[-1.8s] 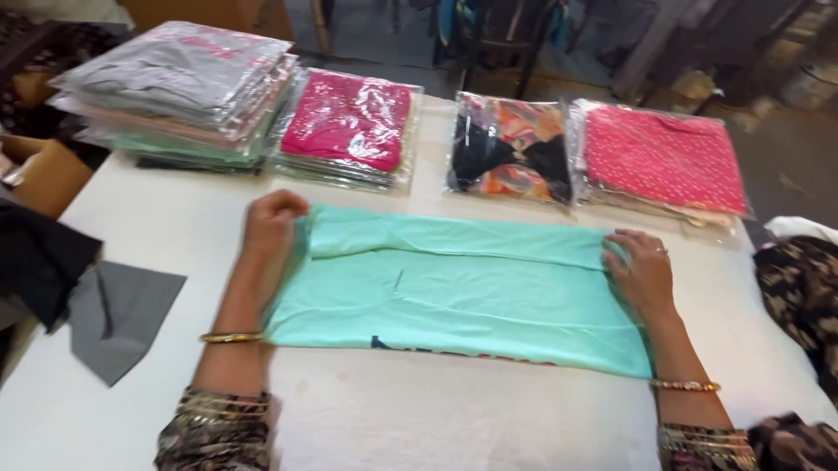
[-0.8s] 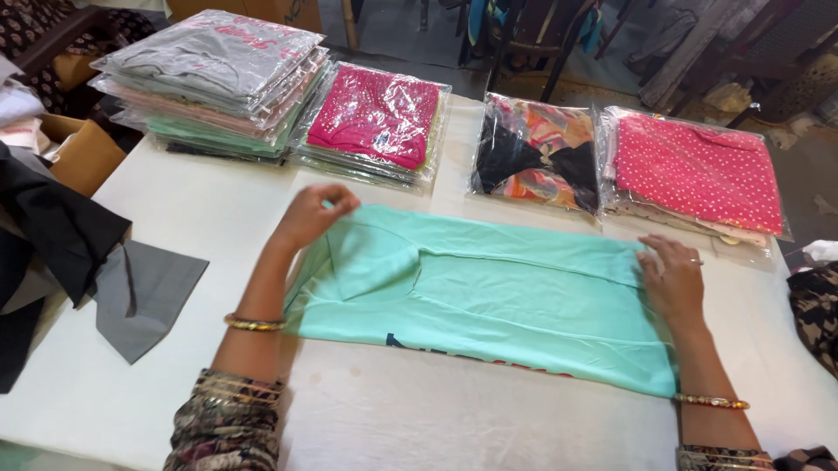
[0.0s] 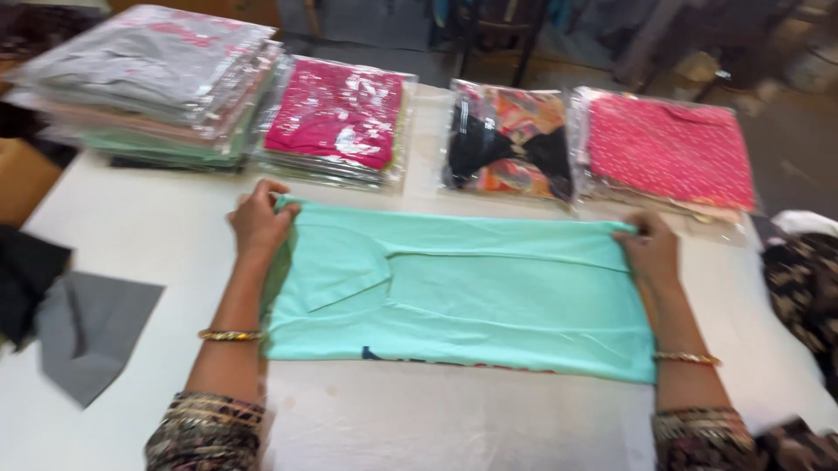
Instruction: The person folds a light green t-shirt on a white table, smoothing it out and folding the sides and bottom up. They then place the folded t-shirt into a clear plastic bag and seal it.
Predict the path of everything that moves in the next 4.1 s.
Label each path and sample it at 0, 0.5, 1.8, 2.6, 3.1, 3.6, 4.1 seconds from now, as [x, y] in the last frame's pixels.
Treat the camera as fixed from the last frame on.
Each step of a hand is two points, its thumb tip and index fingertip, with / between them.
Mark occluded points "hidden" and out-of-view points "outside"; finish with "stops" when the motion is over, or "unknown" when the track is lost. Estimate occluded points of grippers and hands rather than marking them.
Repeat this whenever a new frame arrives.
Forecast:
left hand: [296, 207]/[282, 193] [415, 255]/[413, 213] [342, 252]/[328, 212] [429, 242]/[435, 239] [450, 247]/[449, 231] [454, 274]/[455, 244] [451, 321]/[442, 306]
right hand: [617, 234]/[632, 218] [506, 271]/[517, 228] [602, 261]/[617, 229] [643, 262]/[641, 257] [614, 254]/[610, 233] [628, 267]/[638, 241] [636, 335]/[639, 319]

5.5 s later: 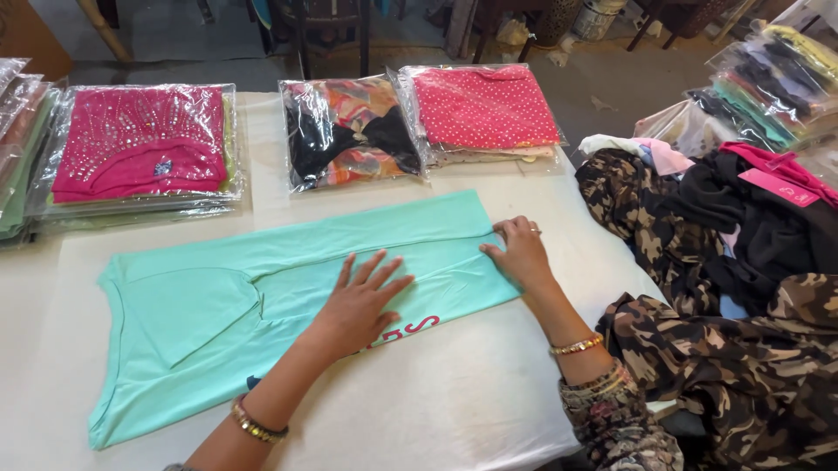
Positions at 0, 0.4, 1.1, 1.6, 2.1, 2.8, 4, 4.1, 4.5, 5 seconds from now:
light green t-shirt: [317, 298] [310, 297] [318, 296] [290, 299] [294, 300] [293, 300] [269, 304] [261, 304] [227, 300] [215, 308]
left hand: [396, 313]/[411, 276] [457, 230]/[474, 225] [459, 226]/[469, 230] [426, 219]/[436, 226] [439, 221]/[447, 211] [492, 312]/[488, 293] [343, 322]/[358, 311] [290, 338]/[306, 325] [132, 391]/[146, 376] [118, 401]/[94, 396]
right hand: [483, 248]/[497, 228] [491, 271]/[505, 240] [492, 274]/[499, 258] [452, 288]/[455, 268] [460, 283]/[461, 267] [459, 222]/[460, 211] [337, 191]/[346, 184] [286, 202]/[301, 192] [144, 247]/[144, 229] [136, 257]/[122, 235]

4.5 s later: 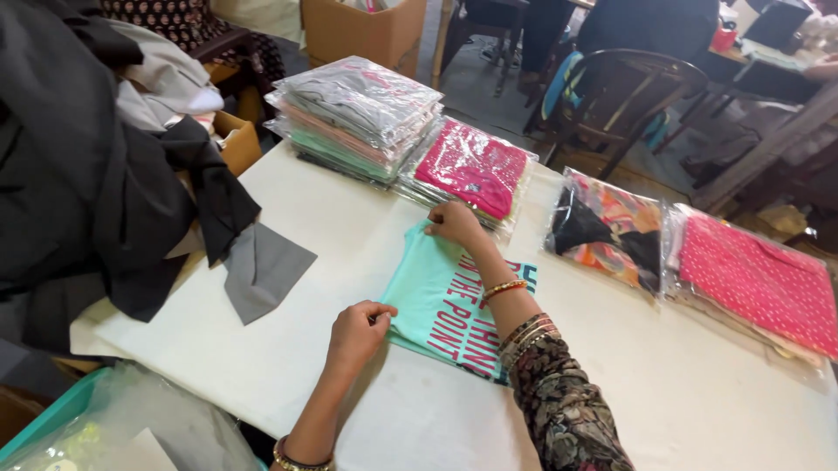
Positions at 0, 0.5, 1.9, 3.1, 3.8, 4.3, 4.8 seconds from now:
light green t-shirt: [458, 301] [442, 300] [541, 337] [532, 339] [537, 337] stops
left hand: [386, 319]/[396, 315] [369, 318]/[359, 305] [451, 369]/[474, 373] [499, 346]/[511, 314] [543, 427]/[560, 402] outside/[571, 427] [589, 420]/[596, 408]
right hand: [427, 232]/[433, 222] [415, 235]/[416, 217] [608, 439]/[597, 427] [584, 370]/[592, 341] [596, 433]/[590, 417] [593, 429]/[590, 410] [605, 425]/[606, 400]

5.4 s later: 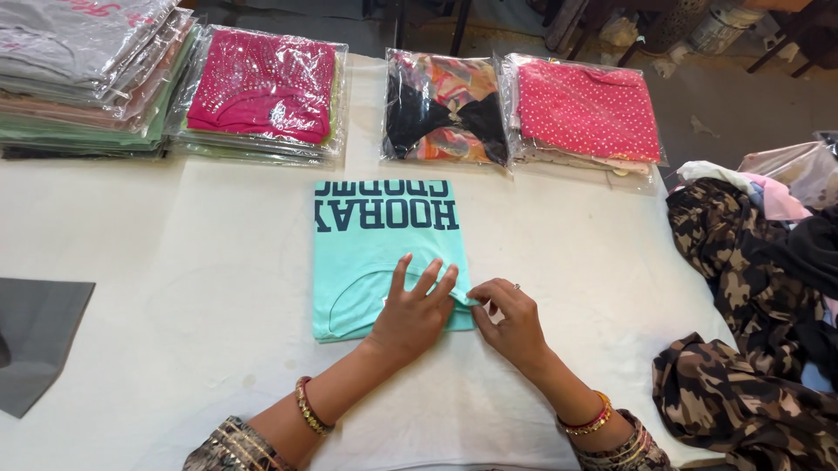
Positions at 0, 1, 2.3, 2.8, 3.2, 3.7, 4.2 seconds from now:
left hand: [447, 306]/[436, 304] [405, 338]/[421, 300] [383, 274]/[385, 233] [381, 212]/[377, 182] [367, 289]/[371, 251] [395, 338]/[398, 282] [359, 392]/[373, 352]
right hand: [474, 304]/[471, 296] [450, 315]/[457, 265] [412, 268]/[416, 222] [408, 219]/[415, 181] [433, 284]/[432, 238] [415, 356]/[406, 289] [447, 375]/[432, 314]

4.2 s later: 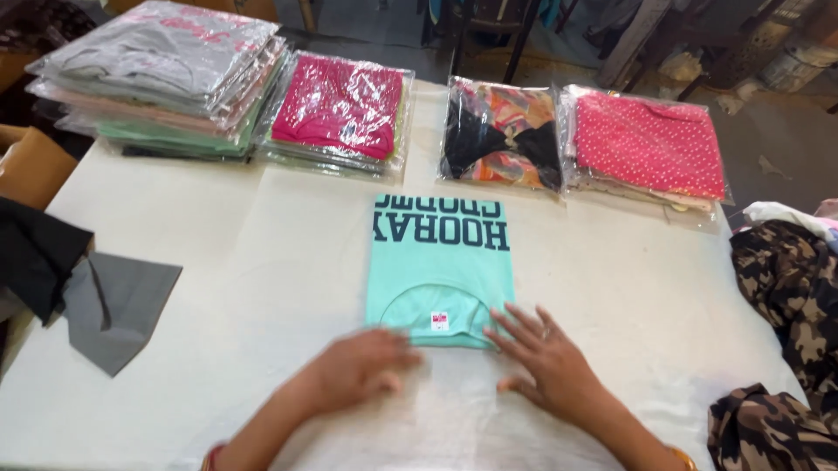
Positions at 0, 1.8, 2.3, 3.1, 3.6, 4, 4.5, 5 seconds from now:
light green t-shirt: [440, 268] [440, 268] [440, 268] [440, 268] [442, 269] [458, 272] [475, 278] [486, 283]
clear plastic bag: hidden hidden [337, 253] [264, 311] [272, 303] stops
left hand: [406, 395]/[420, 359] outside [283, 191]/[263, 174] [248, 345]/[252, 289] [401, 267]/[398, 243] [407, 286]/[402, 250] [391, 323]/[439, 306] [413, 333]/[449, 316]
right hand: [492, 391]/[481, 329] [520, 316]/[513, 293] [519, 314]/[513, 291] [513, 303]/[520, 262] [496, 302]/[515, 247] [514, 298]/[530, 244] [517, 296]/[524, 254] [542, 299]/[535, 257]

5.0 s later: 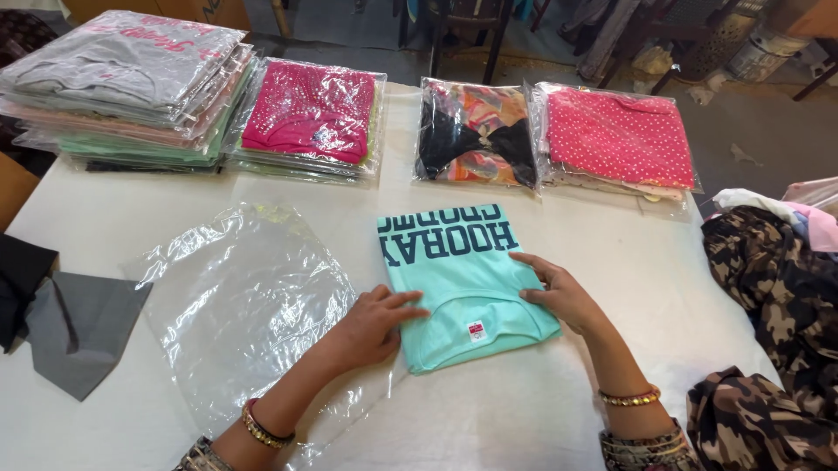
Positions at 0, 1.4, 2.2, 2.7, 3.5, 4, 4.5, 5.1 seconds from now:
light green t-shirt: [463, 284] [486, 277] [497, 268] [510, 256] [540, 236] [525, 239] [512, 241] [457, 287]
clear plastic bag: [262, 318] [262, 318] [278, 326] [287, 298] [327, 259] [326, 277] [327, 275] [283, 269]
left hand: [392, 339]/[428, 319] [455, 311]/[462, 306] [347, 328]/[349, 270] [361, 279]/[358, 247] [418, 280]/[422, 237] [439, 295]/[434, 255] [413, 285]/[437, 269] [378, 272]/[396, 244]
right hand: [520, 296]/[511, 255] [505, 295]/[515, 253] [515, 295]/[503, 254] [530, 282]/[519, 241] [560, 271]/[550, 228] [550, 276]/[537, 232] [546, 279]/[530, 240] [516, 315]/[476, 295]

